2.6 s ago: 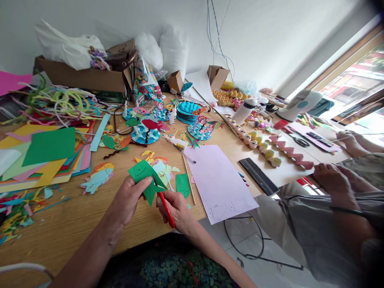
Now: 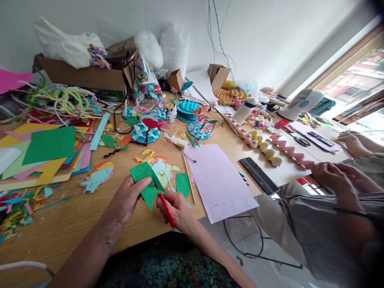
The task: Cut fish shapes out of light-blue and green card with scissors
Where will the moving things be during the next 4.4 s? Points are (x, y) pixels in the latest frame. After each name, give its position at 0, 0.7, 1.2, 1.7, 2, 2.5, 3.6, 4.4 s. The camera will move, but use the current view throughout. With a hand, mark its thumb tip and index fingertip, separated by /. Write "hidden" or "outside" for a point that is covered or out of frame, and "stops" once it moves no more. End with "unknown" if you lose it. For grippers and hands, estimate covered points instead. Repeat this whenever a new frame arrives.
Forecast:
red-handled scissors: (165, 205) (184, 204) (168, 204) (166, 204) (168, 201) (165, 203) stops
right hand: (154, 198)/(161, 210) (173, 203)/(179, 216) (156, 200)/(162, 213) (155, 197)/(160, 211) (157, 195)/(159, 211) (153, 195)/(159, 210) stops

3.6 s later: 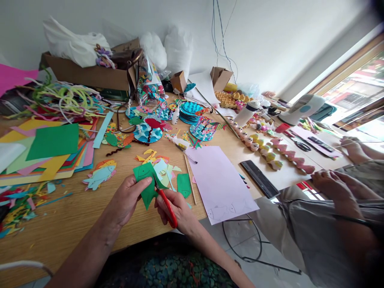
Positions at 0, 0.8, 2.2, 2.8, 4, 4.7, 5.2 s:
green card fish cutout: (146, 182) (146, 183) (146, 188) (144, 190) (145, 192) (144, 196) (142, 200)
left hand: (158, 178)/(158, 179) (155, 176)/(153, 180) (157, 179)/(156, 184) (154, 181)/(152, 184) (156, 180)/(153, 184) (157, 183)/(154, 187) (155, 187)/(153, 191)
right hand: (154, 194)/(157, 208) (155, 196)/(160, 209) (157, 199)/(163, 211) (154, 197)/(163, 212) (153, 199)/(161, 210) (156, 200)/(164, 211) (156, 202)/(165, 212)

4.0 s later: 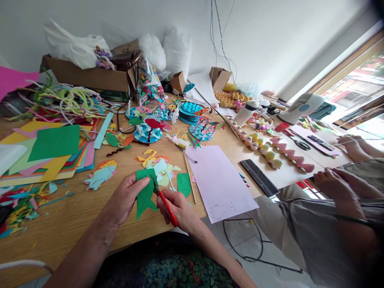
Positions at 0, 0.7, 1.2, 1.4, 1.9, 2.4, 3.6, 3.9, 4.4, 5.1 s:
red-handled scissors: (166, 204) (166, 205) (167, 205) (167, 205) (166, 205) (165, 199) (165, 163) (183, 153) (176, 157) (165, 183)
green card fish cutout: (145, 190) (144, 195) (143, 199) (142, 198) (140, 200) (141, 195) (149, 179) (154, 154) (133, 155) (128, 151)
left hand: (156, 179)/(153, 183) (157, 182)/(154, 186) (156, 186)/(154, 190) (157, 185)/(154, 189) (157, 184)/(154, 189) (157, 180)/(154, 185) (159, 179)/(151, 181) (135, 157)/(141, 161) (148, 163)/(146, 171) (148, 161)/(147, 165)
right hand: (154, 198)/(162, 209) (156, 199)/(164, 210) (157, 200)/(165, 211) (156, 201)/(166, 210) (156, 200)/(163, 210) (154, 193)/(159, 203) (159, 173)/(163, 167) (170, 156)/(175, 154) (161, 157)/(167, 157) (154, 175)/(160, 188)

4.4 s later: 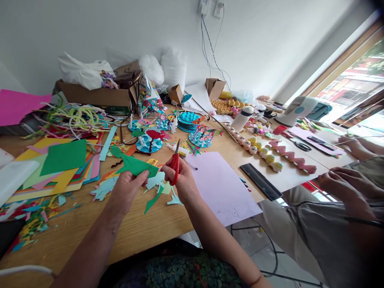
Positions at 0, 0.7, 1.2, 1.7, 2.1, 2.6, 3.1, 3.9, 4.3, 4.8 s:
red-handled scissors: (175, 165) (166, 190) (161, 199) (160, 198) (160, 199) (161, 200) (160, 200) (161, 202) stops
green card fish cutout: (136, 166) (132, 162) (128, 162) (129, 162) (130, 163) (130, 164) (130, 165) (133, 168) stops
left hand: (150, 172)/(148, 180) (150, 171)/(149, 174) (148, 170)/(148, 171) (150, 170)/(149, 171) (151, 172)/(151, 174) (151, 174)/(151, 176) (149, 174)/(150, 177) (151, 177)/(151, 180) stops
right hand: (161, 166)/(167, 166) (156, 183)/(162, 195) (152, 193)/(159, 205) (151, 193)/(158, 204) (150, 193)/(158, 204) (149, 193)/(158, 206) (148, 195)/(157, 208) (149, 196)/(158, 209) stops

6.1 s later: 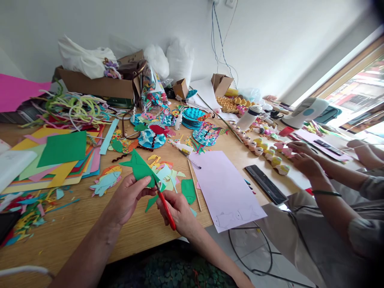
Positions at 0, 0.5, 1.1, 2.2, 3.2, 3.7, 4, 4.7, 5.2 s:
green card fish cutout: (141, 168) (144, 169) (144, 170) (146, 173) (147, 173) (148, 173) (147, 174) (148, 177) (148, 179)
left hand: (155, 178)/(155, 181) (159, 177)/(157, 180) (160, 180)/(158, 181) (157, 183)/(157, 187) (159, 182)/(159, 187) (160, 181)/(159, 185) (160, 181)/(158, 185) (159, 181)/(157, 182) (159, 183)/(152, 189)

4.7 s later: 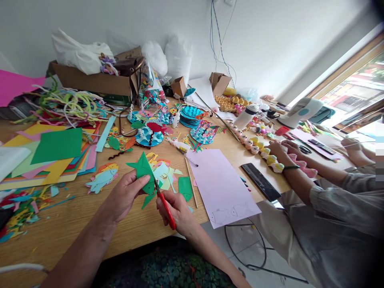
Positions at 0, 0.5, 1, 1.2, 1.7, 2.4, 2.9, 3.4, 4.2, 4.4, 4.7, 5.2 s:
green card fish cutout: (144, 174) (144, 176) (145, 176) (146, 177) (146, 178) (146, 180) (147, 181) (148, 181) (149, 182) stops
left hand: (155, 177)/(153, 179) (155, 180)/(148, 186) (157, 179)/(154, 182) (157, 180)/(154, 184) (156, 178)/(153, 182) (156, 181)/(153, 185) (157, 181)/(149, 187) (157, 182)/(155, 185) stops

